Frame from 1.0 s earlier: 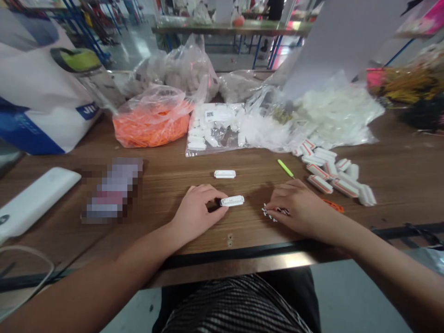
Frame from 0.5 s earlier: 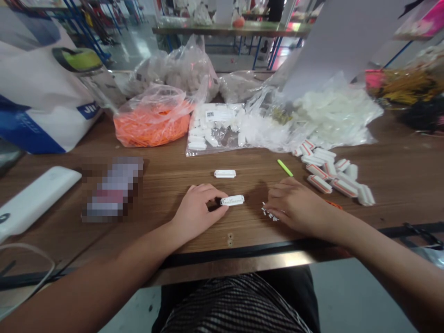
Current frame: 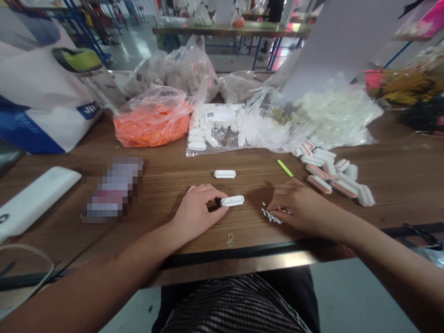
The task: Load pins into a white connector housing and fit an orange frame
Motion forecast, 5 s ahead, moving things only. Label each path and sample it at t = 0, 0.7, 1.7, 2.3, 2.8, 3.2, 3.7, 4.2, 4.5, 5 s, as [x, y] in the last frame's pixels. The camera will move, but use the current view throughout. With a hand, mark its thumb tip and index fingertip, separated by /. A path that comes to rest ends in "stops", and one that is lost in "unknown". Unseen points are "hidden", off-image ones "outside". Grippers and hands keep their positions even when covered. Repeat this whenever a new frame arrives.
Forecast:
right hand: [268, 207]/[272, 214] [258, 198]/[260, 204] [243, 199]/[236, 195] [255, 197]/[250, 203] [262, 207]/[264, 214] [249, 197]/[251, 203] [242, 198]/[244, 204] [243, 205]/[241, 208] [243, 203]/[241, 207] [290, 177]/[301, 184]

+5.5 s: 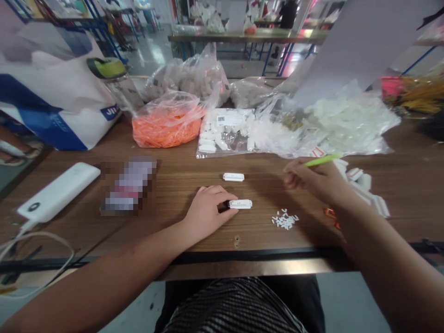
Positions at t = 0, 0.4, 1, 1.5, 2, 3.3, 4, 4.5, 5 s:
green-handled pick tool: [319, 161] [291, 181] [283, 180] [281, 173] [286, 174] [267, 188] [267, 188] [260, 201] [270, 186]
right hand: [287, 164]/[287, 175] [262, 173]/[269, 186] [272, 168]/[271, 184] [266, 170]/[265, 178] [268, 174]/[268, 176] [251, 190]/[250, 199] [251, 189]/[252, 200] [247, 202]/[241, 208] [253, 187]/[252, 195]

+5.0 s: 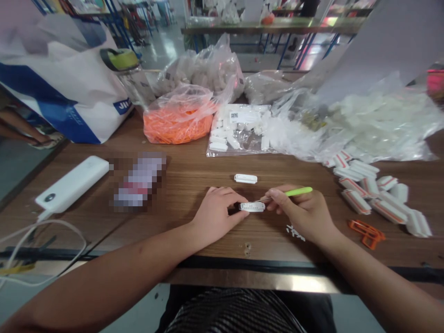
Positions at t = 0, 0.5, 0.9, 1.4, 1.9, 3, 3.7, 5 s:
right hand: [269, 191]/[266, 200] [269, 190]/[264, 199] [267, 193]/[264, 202] [270, 198]/[264, 206] [268, 195]/[264, 207] [268, 199]/[264, 210] [269, 196]/[265, 208] [266, 191]/[261, 203]

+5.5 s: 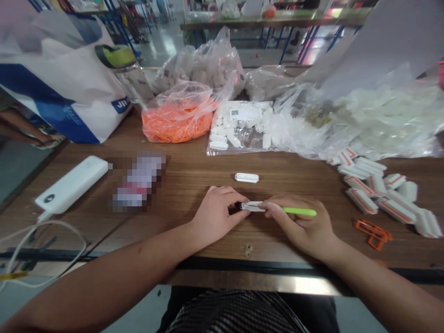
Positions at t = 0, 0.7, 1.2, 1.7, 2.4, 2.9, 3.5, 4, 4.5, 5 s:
green-handled pick tool: [291, 210] [292, 207] [293, 200] [293, 200] [301, 200] [296, 198] [293, 197] stops
right hand: [269, 206]/[264, 214] [269, 204]/[265, 214] [270, 196]/[265, 209] [270, 197]/[264, 209] [275, 196]/[270, 208] [271, 195]/[265, 207] [271, 195]/[265, 205] [268, 194]/[263, 204] [271, 192]/[264, 202] [269, 195]/[263, 205]

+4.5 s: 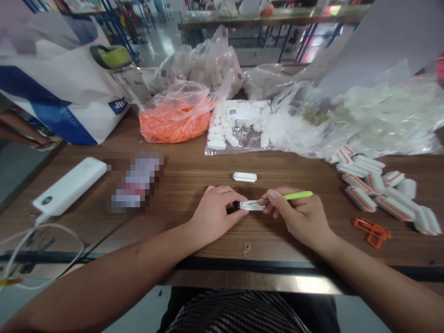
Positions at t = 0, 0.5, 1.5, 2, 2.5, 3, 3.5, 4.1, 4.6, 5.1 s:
green-handled pick tool: [291, 196] [288, 198] [285, 196] [296, 195] [295, 195] [290, 199] [297, 199] [295, 196] [297, 193] [290, 209]
right hand: [268, 192]/[262, 201] [266, 194]/[261, 205] [264, 194]/[259, 207] [270, 189]/[263, 201] [271, 191]/[265, 201] [268, 196]/[264, 207] [273, 195]/[267, 206] [271, 189]/[266, 202] [272, 188]/[267, 200] [267, 203]/[261, 212]

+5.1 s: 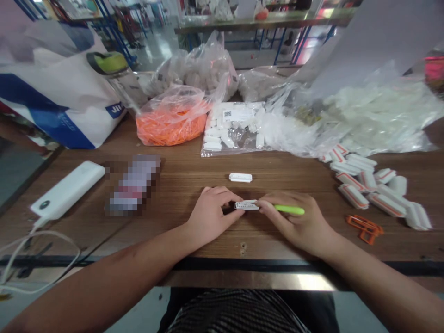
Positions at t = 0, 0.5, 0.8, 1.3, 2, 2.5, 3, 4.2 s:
green-handled pick tool: [283, 208] [289, 196] [289, 195] [288, 197] [288, 194] [291, 192] stops
right hand: [261, 203]/[256, 212] [267, 192]/[262, 207] [267, 192]/[261, 204] [265, 193]/[261, 205] [265, 190]/[261, 202] [267, 188]/[261, 199] stops

